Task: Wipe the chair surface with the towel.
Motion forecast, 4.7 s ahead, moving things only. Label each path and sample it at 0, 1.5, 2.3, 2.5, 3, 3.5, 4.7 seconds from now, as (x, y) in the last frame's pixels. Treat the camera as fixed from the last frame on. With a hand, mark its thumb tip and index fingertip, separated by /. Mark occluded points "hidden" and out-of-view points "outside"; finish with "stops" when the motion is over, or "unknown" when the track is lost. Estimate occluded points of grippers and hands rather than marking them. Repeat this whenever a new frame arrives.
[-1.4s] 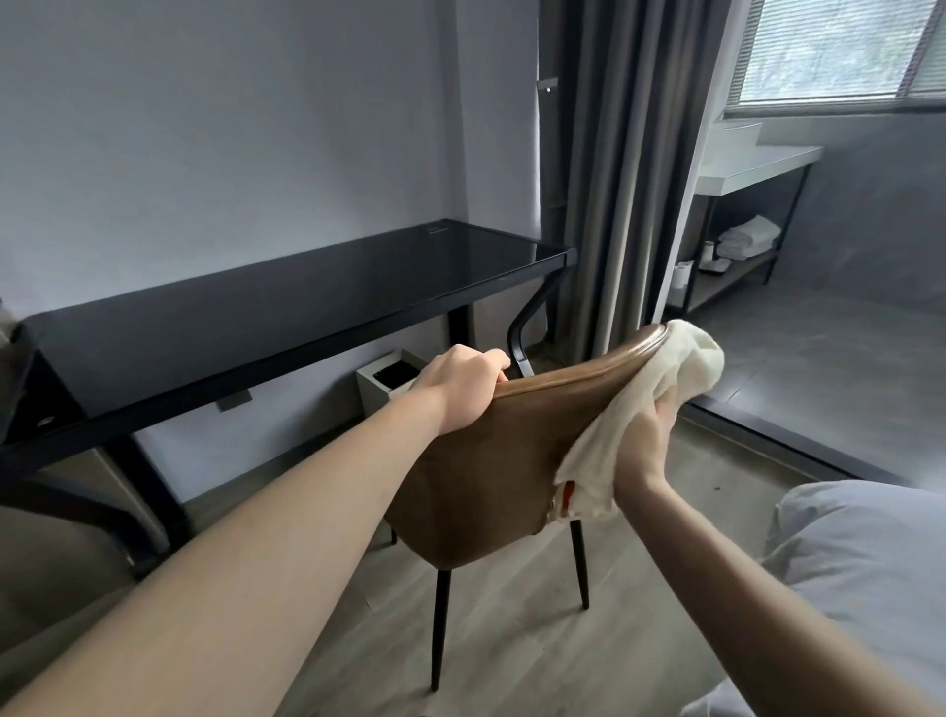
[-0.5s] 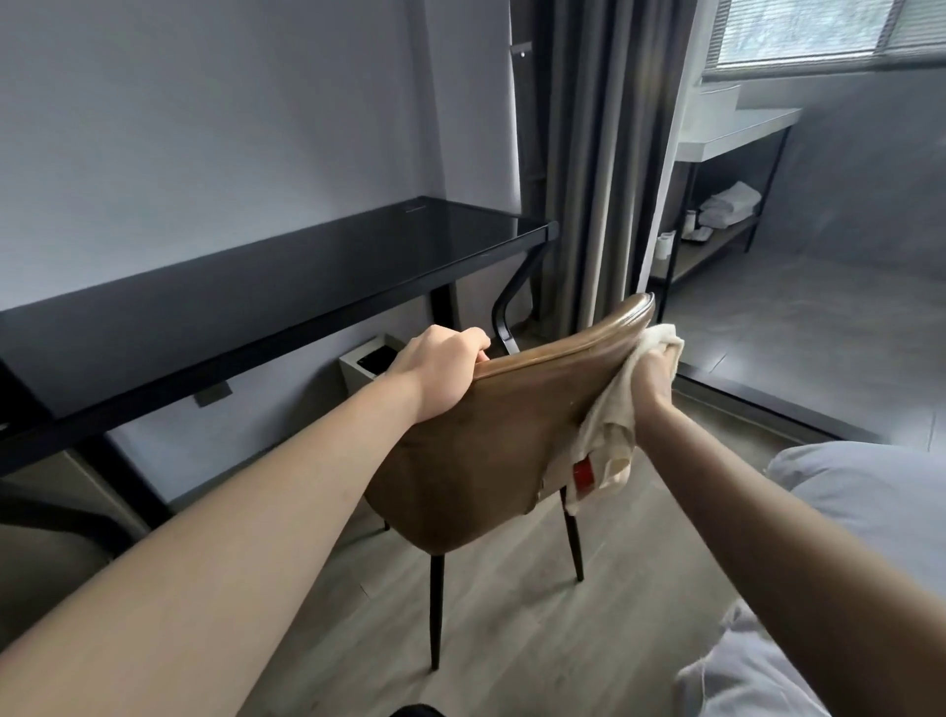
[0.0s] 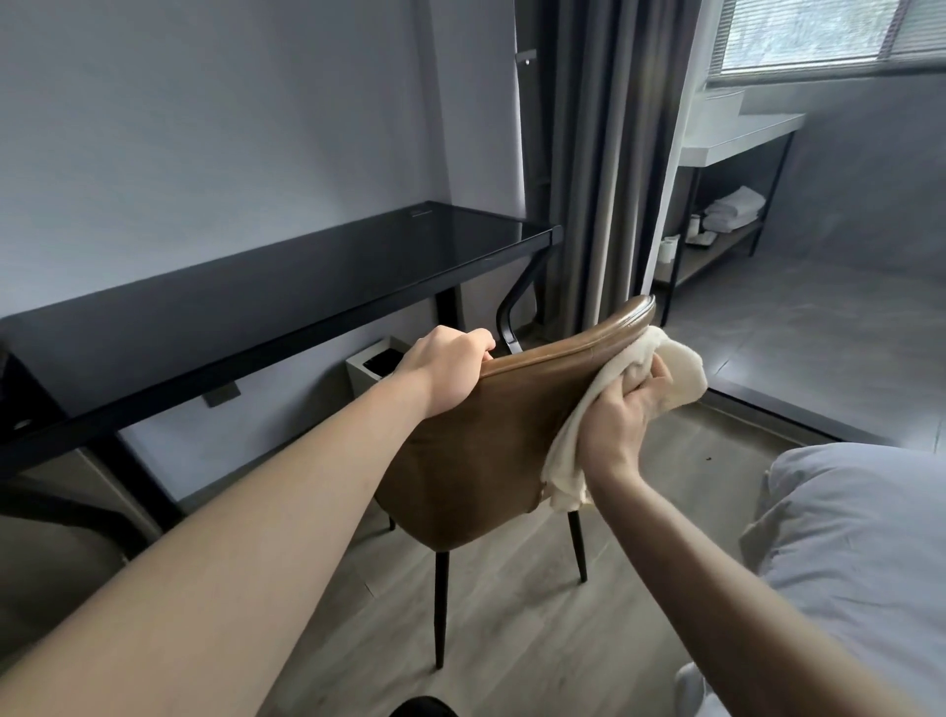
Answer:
cream towel with red tag: (615, 402) (553, 445) (493, 495) (473, 502) (589, 461) (488, 530) (555, 516)
left hand: (481, 332)/(492, 373) (484, 336)/(487, 376) (490, 334)/(488, 372) (487, 336)/(483, 371) (481, 337)/(469, 373) (484, 337)/(466, 374) (491, 338)/(472, 368)
right hand: (626, 363)/(646, 351) (581, 388)/(613, 383) (534, 445)/(542, 449) (517, 455)/(517, 447) (603, 387)/(586, 405) (565, 471)/(545, 473) (596, 454)/(573, 462)

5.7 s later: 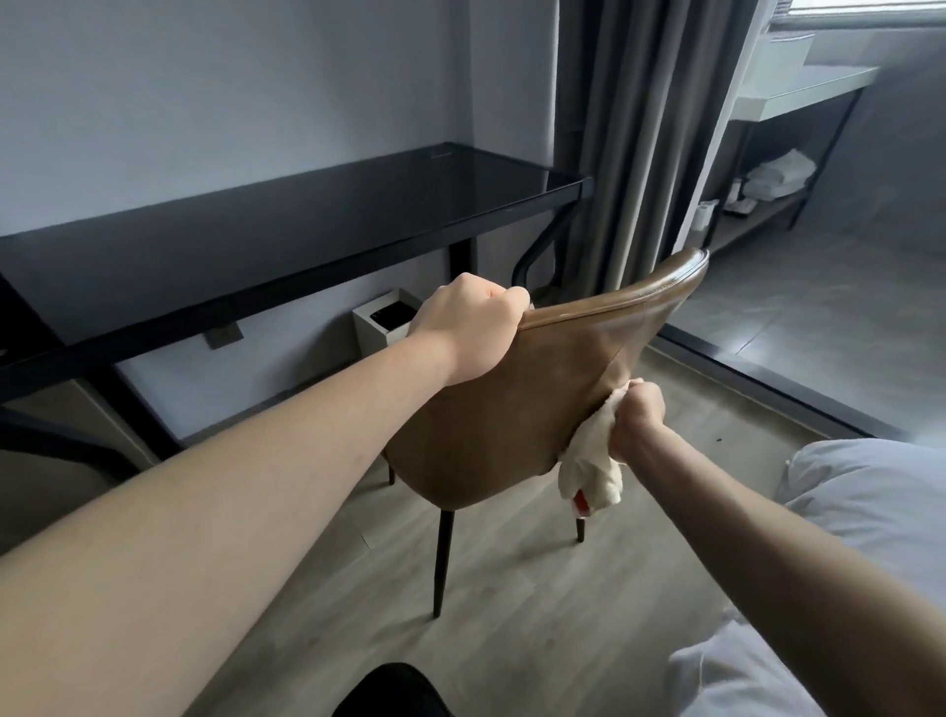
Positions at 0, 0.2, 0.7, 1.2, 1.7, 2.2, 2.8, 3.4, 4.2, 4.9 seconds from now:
cream towel with red tag: (594, 452) (623, 415) (695, 328) (685, 355) (663, 346) (598, 379) (384, 414) (263, 575) (152, 348) outside
left hand: (511, 292)/(486, 331) (519, 295)/(491, 332) (509, 296)/(494, 333) (509, 298)/(492, 332) (498, 300)/(494, 342) (436, 342)/(458, 336) (245, 427)/(249, 351) (209, 507)/(208, 506) (101, 311)/(115, 314) outside
right hand: (624, 383)/(611, 386) (655, 336)/(643, 336) (646, 265)/(632, 224) (628, 252)/(621, 276) (641, 266)/(605, 287) (550, 296)/(534, 321) (322, 291)/(331, 324) (263, 596)/(292, 515) (212, 329)/(228, 335) outside

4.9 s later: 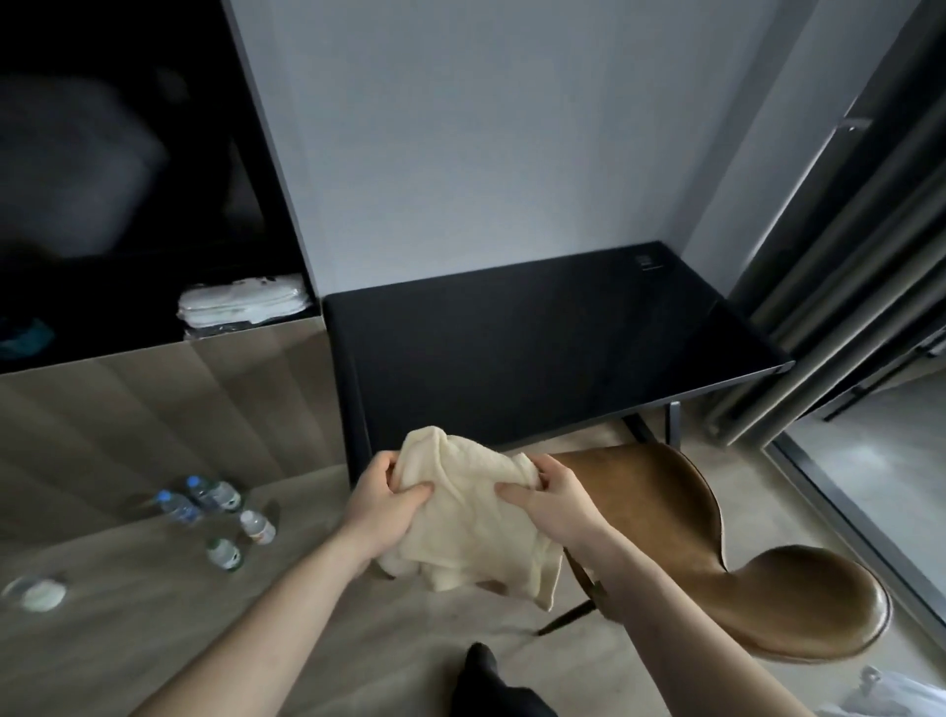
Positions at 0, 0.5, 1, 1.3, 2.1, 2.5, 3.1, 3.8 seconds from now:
cream towel with red tag: (467, 514) (363, 408) (262, 361) (199, 358) (132, 334) (128, 333) (128, 333) (119, 326)
left hand: (432, 482)/(416, 464) (329, 385)/(316, 379) (227, 345)/(215, 341) (162, 342)/(154, 337) (94, 329)/(102, 318) (92, 328)/(89, 324) (107, 360)/(119, 331) (95, 349)/(123, 327)
right hand: (494, 486)/(508, 470) (394, 404)/(396, 377) (293, 347)/(300, 332) (220, 338)/(234, 331) (149, 311)/(161, 321) (150, 315)/(161, 309) (153, 354)/(171, 334) (148, 336)/(164, 317)

